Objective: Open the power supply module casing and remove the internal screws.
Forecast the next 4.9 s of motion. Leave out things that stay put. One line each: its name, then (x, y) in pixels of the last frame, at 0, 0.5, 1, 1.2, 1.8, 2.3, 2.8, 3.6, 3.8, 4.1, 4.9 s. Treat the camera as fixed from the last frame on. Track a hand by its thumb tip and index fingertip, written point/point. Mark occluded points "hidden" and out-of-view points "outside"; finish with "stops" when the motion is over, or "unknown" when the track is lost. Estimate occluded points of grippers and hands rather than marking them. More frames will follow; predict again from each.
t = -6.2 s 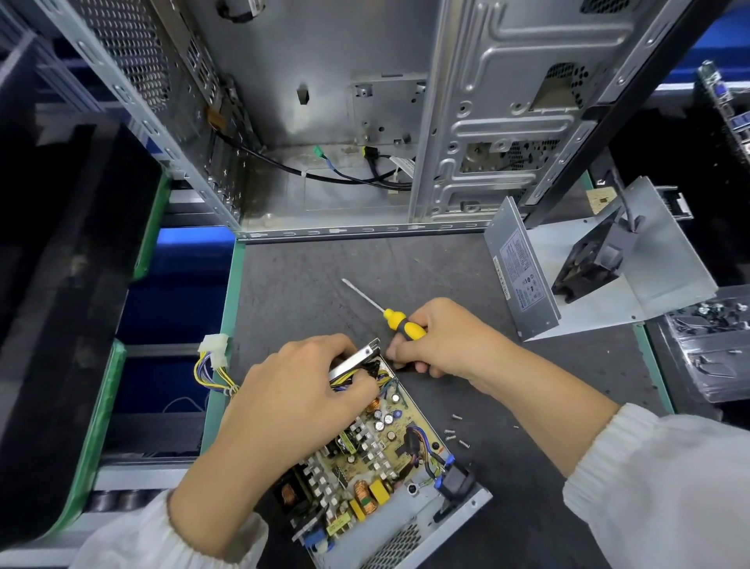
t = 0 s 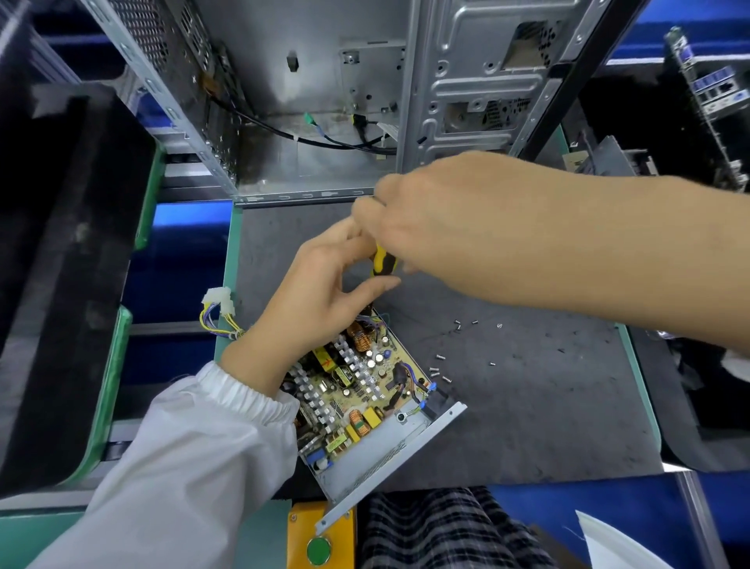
yellow and black screwdriver: hidden (397, 277) (397, 275) (381, 272) (390, 270) (423, 259) (554, 243) (484, 406) (476, 410) (494, 340) (513, 342)
open power supply unit with circuit board: (357, 411) (357, 411) (357, 411) (357, 411) (357, 411) (357, 411) (357, 411) (355, 397) (349, 392) (359, 349) (358, 355)
left hand: (396, 275)/(391, 272) (406, 289)/(399, 280) (403, 288)/(394, 275) (381, 286)/(394, 257) (383, 287)/(399, 247) (356, 264)/(373, 239) (429, 280)/(434, 277) (325, 345)/(320, 323) (305, 326)/(309, 314) (325, 288)/(338, 270) (374, 370)/(345, 395)

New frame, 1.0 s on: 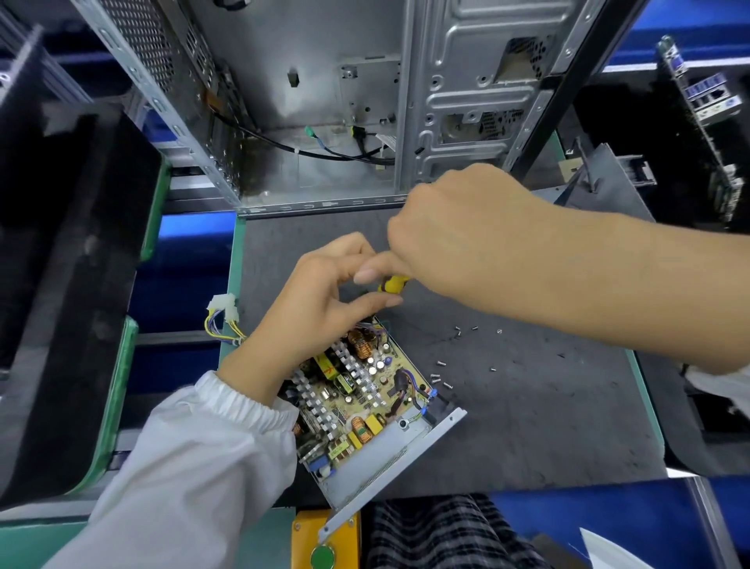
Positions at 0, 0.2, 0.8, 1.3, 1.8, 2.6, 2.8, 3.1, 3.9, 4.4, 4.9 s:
yellow and black screwdriver: (394, 283) (379, 280) (387, 278) (418, 267) (545, 249) (484, 411) (477, 416) (493, 345) (510, 346) (531, 348) (531, 348)
open power supply unit with circuit board: (360, 415) (360, 415) (360, 415) (360, 415) (360, 415) (356, 403) (350, 399) (360, 355) (358, 362) (365, 317) (366, 305)
left hand: (402, 295)/(393, 283) (380, 293)/(393, 265) (382, 294)/(397, 255) (356, 272)/(372, 248) (427, 287)/(432, 284) (326, 352)/(322, 330) (307, 334)/(310, 322) (325, 296)/(339, 278) (373, 376)/(346, 401) (379, 274)/(399, 284) (379, 278)/(397, 282)
right hand: (386, 243)/(430, 242) (382, 249)/(377, 245) (375, 257)/(415, 245) (395, 261)/(443, 244) (551, 243)/(559, 263) (465, 433)/(489, 408) (468, 423)/(490, 425) (491, 356)/(519, 362) (439, 376)/(421, 354) (445, 284)/(432, 288) (440, 286)/(426, 279)

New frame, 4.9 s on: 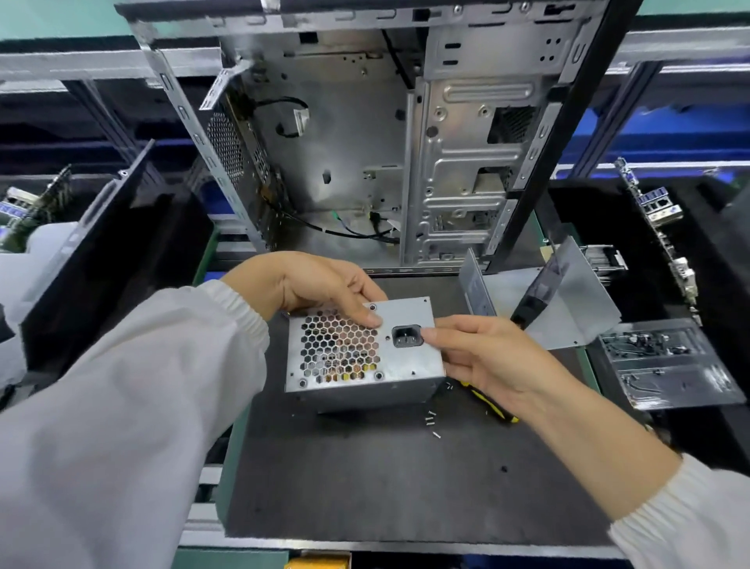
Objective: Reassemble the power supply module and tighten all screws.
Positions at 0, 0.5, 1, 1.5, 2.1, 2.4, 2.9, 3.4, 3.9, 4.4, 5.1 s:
yellow and black screwdriver: (475, 391) (475, 391) (475, 391) (475, 391) (475, 391) (475, 391) (475, 391) (475, 391) (475, 391) (475, 391) (477, 347)
small silver screw: hidden hidden hidden hidden (412, 315) (411, 322) (413, 328) stops
left hand: (376, 330)/(391, 335) (398, 330)/(407, 333) (388, 341)/(398, 343) (379, 333)/(395, 334) (384, 331)/(397, 330) (383, 329)/(398, 328) (380, 328)/(397, 327) (378, 330)/(408, 337) stops
right hand: (421, 338)/(412, 334) (428, 329)/(417, 334) (488, 420)/(488, 422) (486, 417)/(488, 413) (419, 311)/(416, 315) (420, 310)/(418, 315) (420, 327)/(417, 318) (429, 340)/(412, 323) (418, 331)/(410, 320) (446, 313)/(437, 307) (477, 347)/(484, 344)

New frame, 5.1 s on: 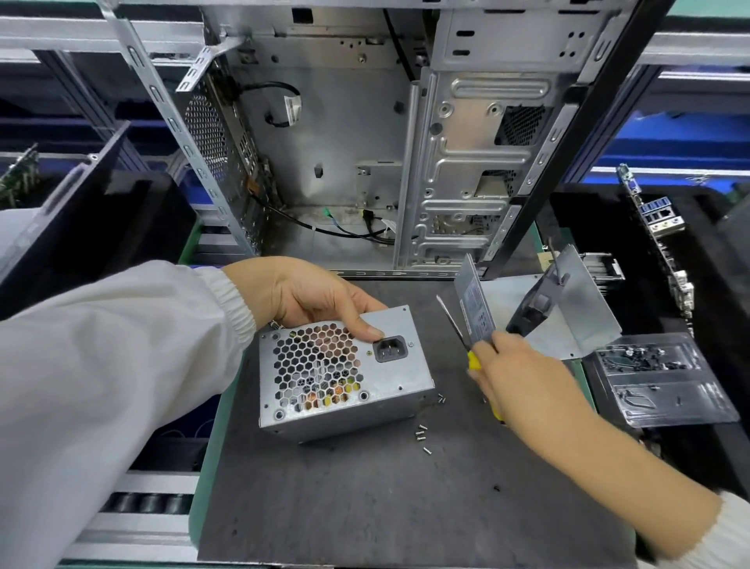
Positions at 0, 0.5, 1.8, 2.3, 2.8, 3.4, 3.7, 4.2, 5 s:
yellow and black screwdriver: (475, 361) (502, 312) (477, 319) (481, 324) (488, 322) (478, 319) (455, 295) (447, 287) (449, 291)
left hand: (372, 342)/(403, 349) (372, 341)/(402, 348) (371, 345)/(401, 351) (401, 348)/(395, 363) (401, 348)/(398, 358) (400, 344)/(400, 355) (391, 342)/(400, 355) (391, 343)/(401, 354) (395, 338)/(401, 355)
right hand: (474, 361)/(481, 358) (502, 323)/(479, 299) (458, 319)/(464, 305) (486, 336)/(479, 332) (504, 350)/(512, 352) (457, 320)/(463, 302) (429, 308)/(446, 273) (455, 276)/(441, 246) (446, 303)/(447, 252)

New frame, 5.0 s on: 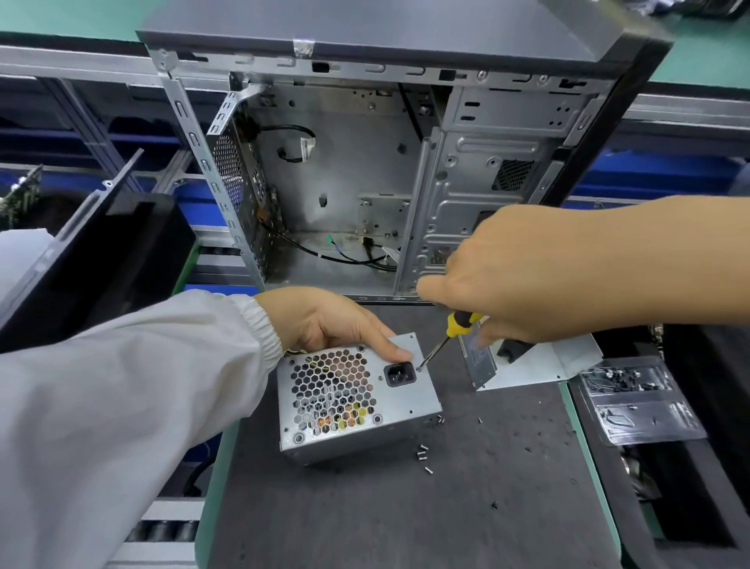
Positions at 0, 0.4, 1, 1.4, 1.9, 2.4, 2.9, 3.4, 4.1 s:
yellow and black screwdriver: (459, 324) (457, 332) (465, 338) (452, 325) (456, 331) (480, 343) (482, 365) (460, 364) (525, 353)
open power supply unit with circuit board: (356, 397) (358, 399) (357, 403) (357, 398) (356, 400) (359, 405) (363, 413) (361, 413) (361, 421)
small silver screw: (418, 368) (421, 374) (422, 379) (419, 374) (415, 372) (418, 382) (418, 391) (416, 393) (428, 393)
left hand: (404, 363)/(408, 378) (399, 365)/(411, 383) (402, 367)/(412, 388) (400, 366)/(411, 381) (400, 366)/(411, 382) (402, 377)/(409, 387) (405, 383)/(412, 392) (406, 383)/(412, 392) (410, 391)/(414, 402)
right hand: (456, 333)/(459, 290) (474, 315)/(469, 307) (512, 294)/(489, 314) (478, 283)/(459, 295) (495, 292)/(467, 299) (456, 334)/(507, 359) (468, 361)/(511, 387) (556, 310)/(550, 328) (502, 362)/(549, 397)

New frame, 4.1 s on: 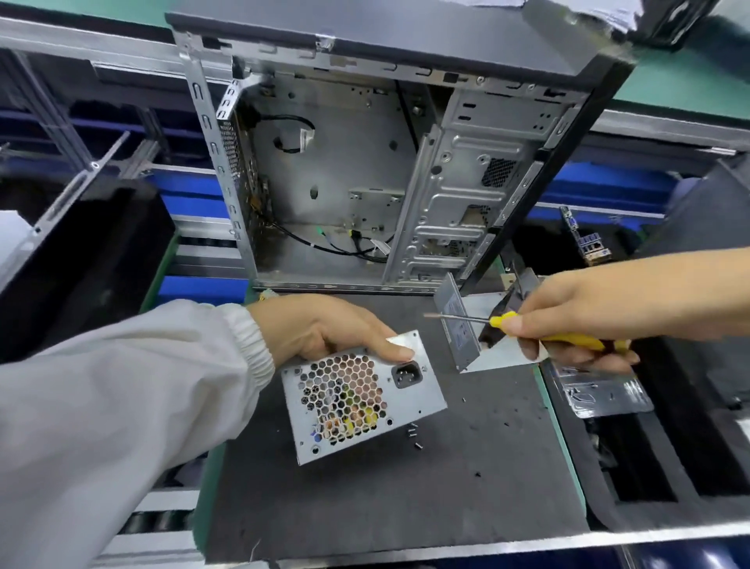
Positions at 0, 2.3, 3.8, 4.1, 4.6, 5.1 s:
yellow and black screwdriver: (516, 324) (383, 325) (390, 360) (394, 367) (389, 373) (415, 376)
open power supply unit with circuit board: (362, 395) (357, 379) stops
left hand: (408, 365)/(410, 378) (359, 358)/(368, 356) (360, 358)/(366, 363) (360, 359)/(366, 362) (359, 358)/(367, 362) (365, 362)/(371, 364)
right hand: (496, 332)/(535, 361) (357, 354)/(378, 351) (406, 359)/(398, 349) (413, 366)/(391, 350) (400, 365)/(385, 352) (415, 381)/(375, 356)

